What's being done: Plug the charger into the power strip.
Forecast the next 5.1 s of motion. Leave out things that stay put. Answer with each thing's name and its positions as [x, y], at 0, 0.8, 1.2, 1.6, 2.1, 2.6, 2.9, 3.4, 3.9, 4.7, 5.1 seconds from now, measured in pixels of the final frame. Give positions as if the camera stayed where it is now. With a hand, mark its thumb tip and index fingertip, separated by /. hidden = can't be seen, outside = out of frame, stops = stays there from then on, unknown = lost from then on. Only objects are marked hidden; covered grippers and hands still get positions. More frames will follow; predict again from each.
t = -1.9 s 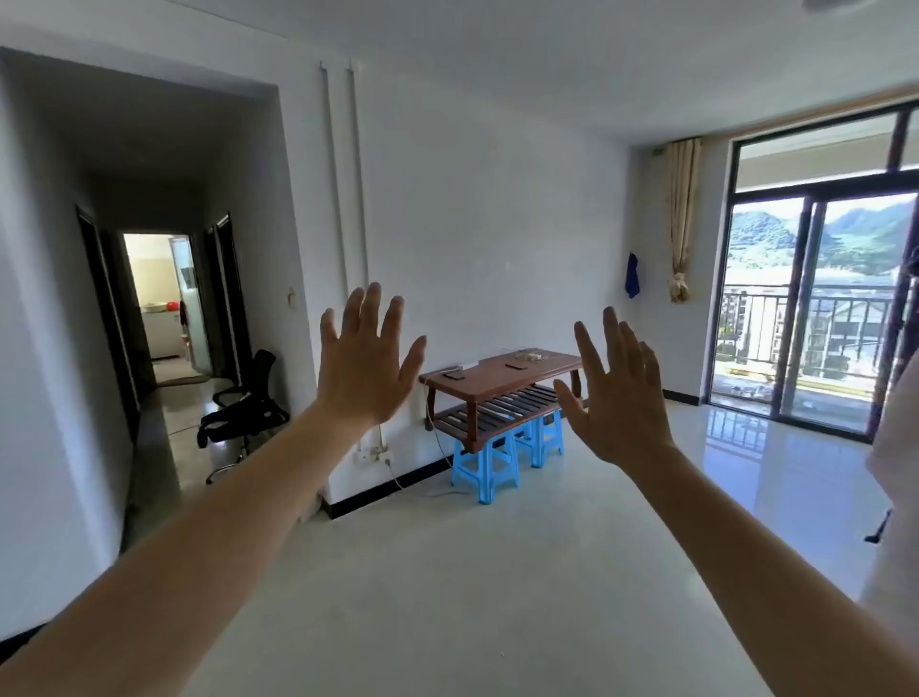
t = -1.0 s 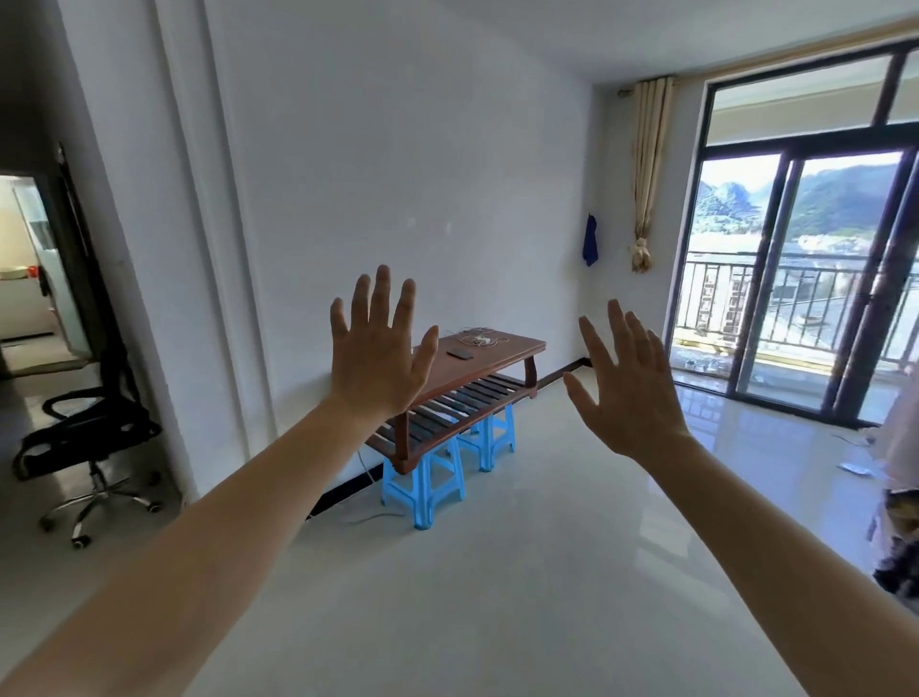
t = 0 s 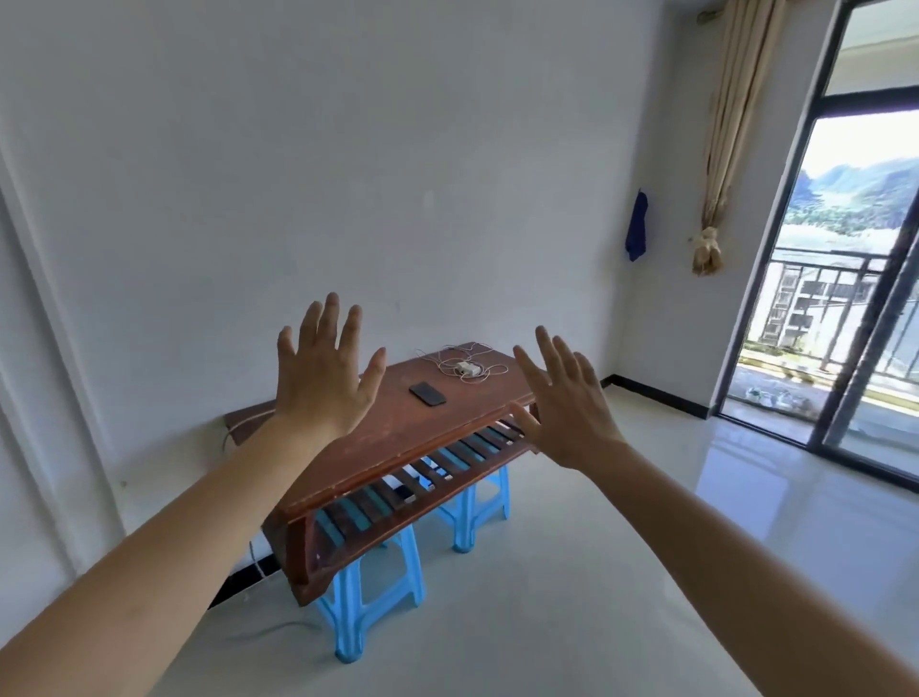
small white charger with cable: [464, 366] [464, 366] [464, 366] [464, 366] [464, 366] [465, 367] [440, 331] [421, 303] [387, 334] [350, 363] [351, 371]
left hand: [383, 347]/[355, 308] [449, 322]/[434, 311] [439, 330]/[426, 324] [457, 355]/[446, 353] [460, 377]/[449, 374] [466, 366]/[465, 360] [447, 329]/[432, 324] [427, 307]/[421, 296] [397, 332]/[386, 324] [349, 353]/[345, 366] [330, 375]/[324, 388]
right hand: [509, 404]/[522, 348] [513, 317]/[519, 299] [489, 334]/[487, 320] [494, 350]/[492, 340] [482, 373]/[475, 365] [486, 375]/[476, 365] [486, 371]/[472, 366] [434, 327]/[432, 315] [428, 317]/[428, 325] [362, 360]/[353, 361] [356, 366]/[354, 371]

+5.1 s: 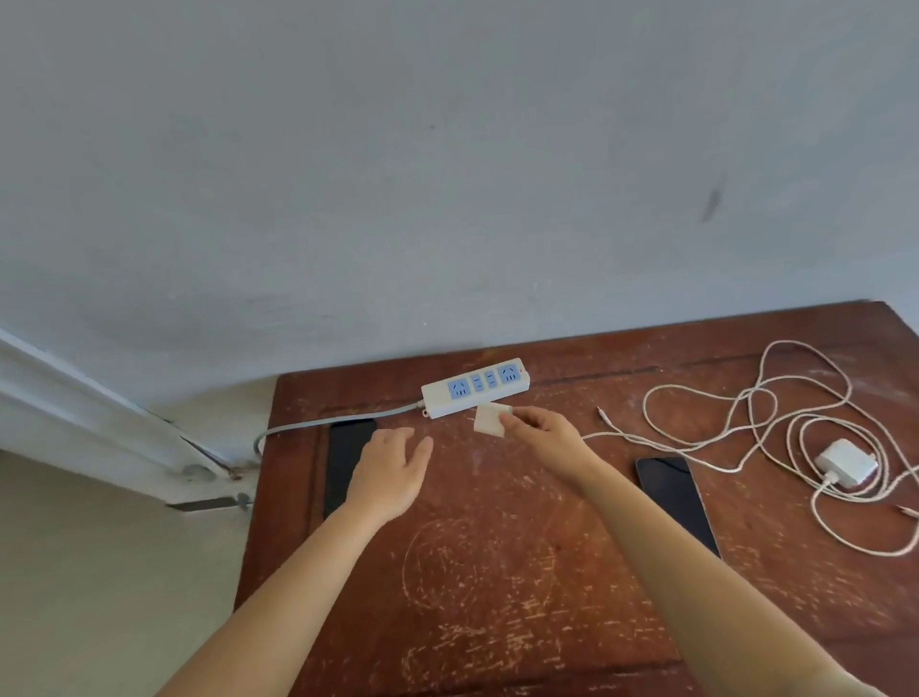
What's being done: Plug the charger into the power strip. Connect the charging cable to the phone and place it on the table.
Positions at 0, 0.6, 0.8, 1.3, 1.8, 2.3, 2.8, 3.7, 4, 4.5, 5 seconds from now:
small white charger with cable: [492, 420] [474, 384] [470, 383] [468, 381] [455, 387] stops
left hand: [428, 436]/[416, 443] [440, 450]/[415, 410] [444, 457]/[416, 414] [448, 457]/[430, 399] [445, 456]/[429, 399] [446, 458]/[424, 400] [418, 452]/[408, 405] [653, 453]/[669, 413] [683, 442]/[671, 448] [473, 433]/[473, 451] [572, 479]/[564, 504]
right hand: [505, 417]/[500, 415] [478, 385]/[485, 369] [480, 383]/[476, 367] [479, 371]/[469, 359] [478, 385]/[456, 380] [473, 386]/[461, 380] [475, 402]/[449, 353] [731, 528]/[737, 521] [757, 478]/[729, 516] [918, 452]/[882, 429] [588, 608]/[572, 599]

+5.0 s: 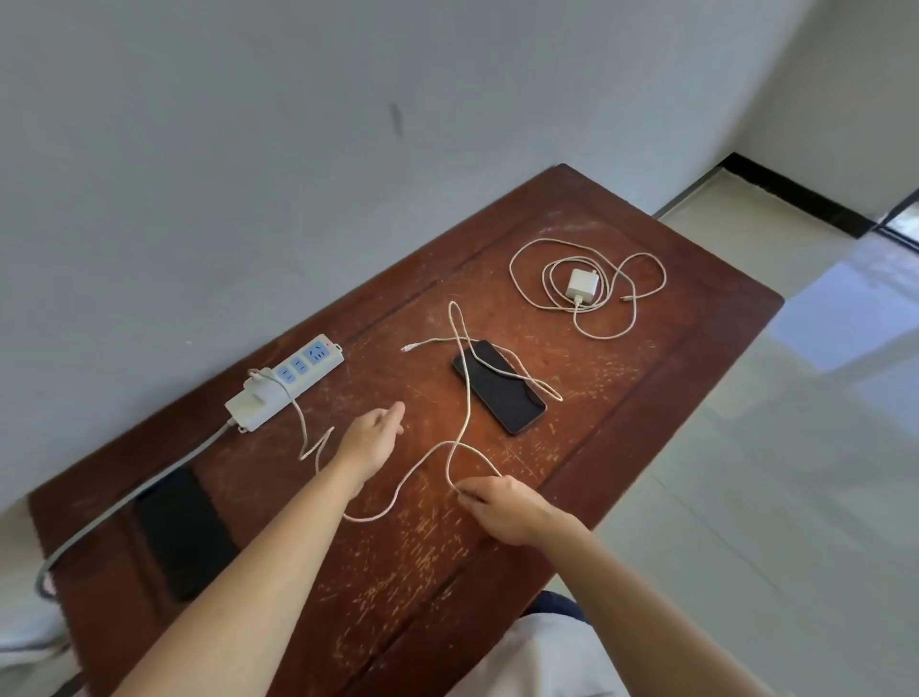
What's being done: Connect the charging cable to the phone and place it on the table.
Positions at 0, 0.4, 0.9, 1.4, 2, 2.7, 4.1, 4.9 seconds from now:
small white charger with cable: [263, 385] [263, 386] [262, 383] [258, 394] [259, 386] [253, 390] [210, 410] [220, 397]
black smartphone: [185, 532] [185, 532] [185, 532] [185, 532] [185, 532] [195, 520] [96, 477] [127, 453]
left hand: [400, 402]/[406, 427] [399, 377]/[438, 400] [409, 453]/[399, 438] [399, 455]/[376, 424] [268, 464]/[256, 456] [240, 534]/[150, 536] outside/[54, 428] [39, 457]/[108, 397]
right hand: [460, 492]/[450, 495] [468, 509]/[453, 513] [507, 367]/[506, 378] [419, 359]/[425, 354] [335, 349]/[324, 373] [307, 544]/[308, 558] [229, 446]/[211, 464] [198, 463]/[193, 492]

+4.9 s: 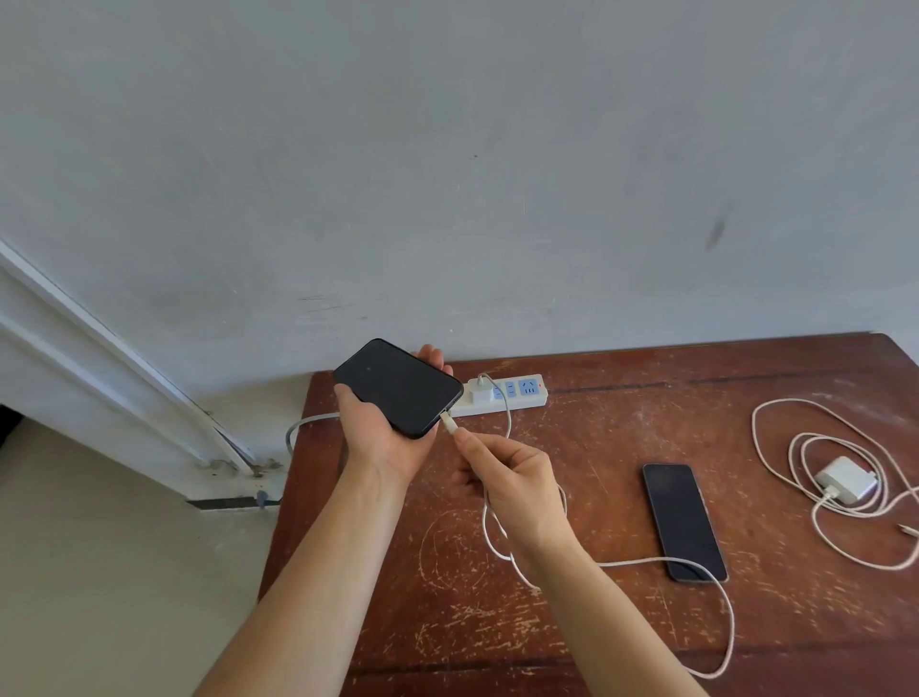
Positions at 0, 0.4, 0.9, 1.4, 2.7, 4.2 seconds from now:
black smartphone: [398, 388] [400, 373] [402, 373] [417, 385] [414, 410] [403, 483]
left hand: [370, 365]/[417, 349] [363, 340]/[423, 341] [350, 346]/[425, 342] [368, 350]/[423, 349] [379, 380]/[417, 375] [381, 483]/[387, 470]
right hand: [457, 430]/[443, 446] [462, 422]/[452, 447] [455, 426]/[446, 445] [480, 420]/[451, 432] [461, 455]/[441, 458] [432, 526]/[419, 507]

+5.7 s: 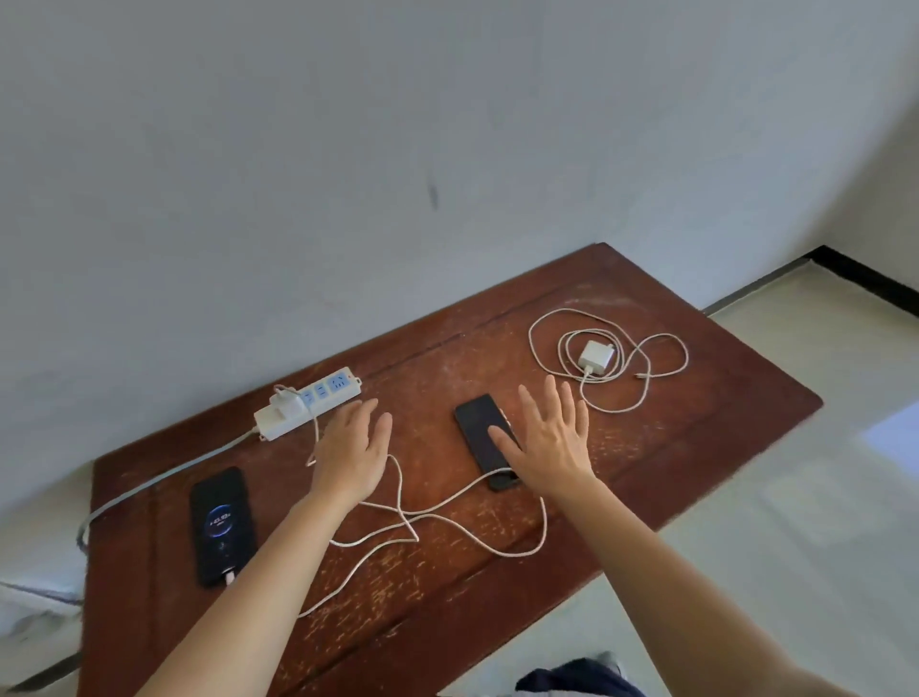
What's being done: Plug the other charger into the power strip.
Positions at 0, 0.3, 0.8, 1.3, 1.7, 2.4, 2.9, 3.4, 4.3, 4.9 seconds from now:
large white charger with cable: [596, 356] [596, 356] [596, 356] [603, 351] [615, 312] [416, 338] [357, 367] [349, 378] [338, 380] [341, 380]
left hand: [386, 416]/[376, 404] [529, 426]/[504, 414] [577, 421]/[553, 396] [566, 413]/[542, 392] [524, 396]/[491, 371] [299, 416]/[276, 410] [316, 453]/[276, 414] [316, 458]/[278, 415] [316, 458]/[279, 415] [289, 432]/[269, 401]
right hand: [496, 425]/[525, 385] [638, 430]/[666, 404] [611, 363]/[629, 357] [590, 350]/[616, 345] [612, 316]/[601, 325] [413, 337]/[427, 320] [355, 381]/[358, 351] [359, 383]/[343, 362] [342, 393]/[332, 378] [337, 384]/[319, 339]

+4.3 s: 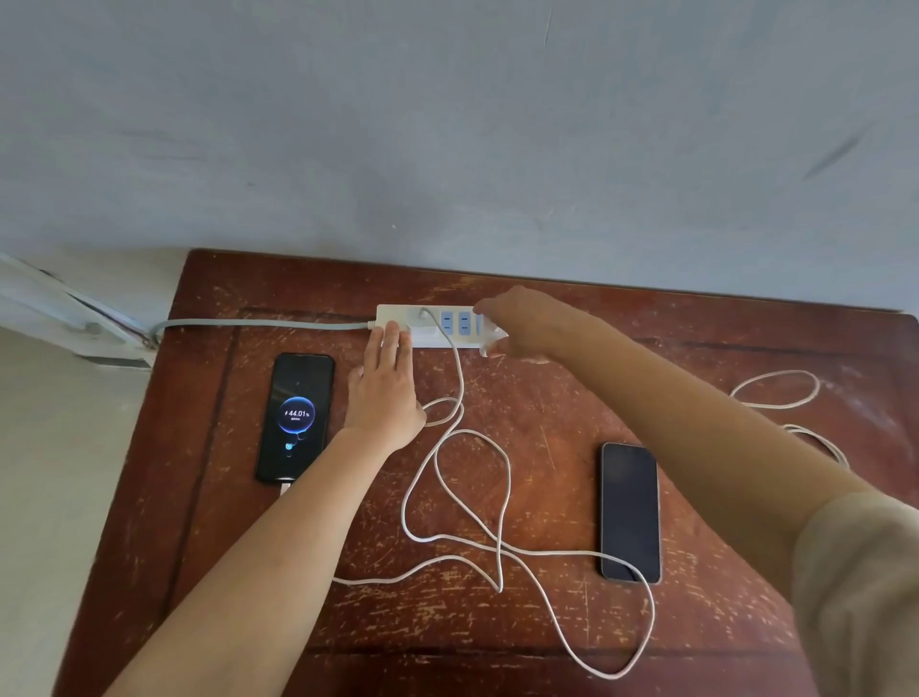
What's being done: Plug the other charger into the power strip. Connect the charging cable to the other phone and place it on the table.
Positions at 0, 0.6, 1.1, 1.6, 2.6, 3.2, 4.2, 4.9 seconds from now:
black smartphone with light edge: [629, 512] [629, 512] [629, 512] [647, 502] [813, 503] [837, 511] [855, 511] [870, 519]
left hand: [418, 400]/[401, 327] [408, 366]/[402, 313] [666, 495]/[632, 428] [685, 531]/[623, 464] [807, 448]/[834, 465] [850, 456]/[917, 466] [857, 441]/outside [857, 451]/outside
right hand: [490, 353]/[484, 320] [497, 351]/[506, 276] [799, 519]/[827, 470] [882, 631]/[901, 570] outside outside outside outside

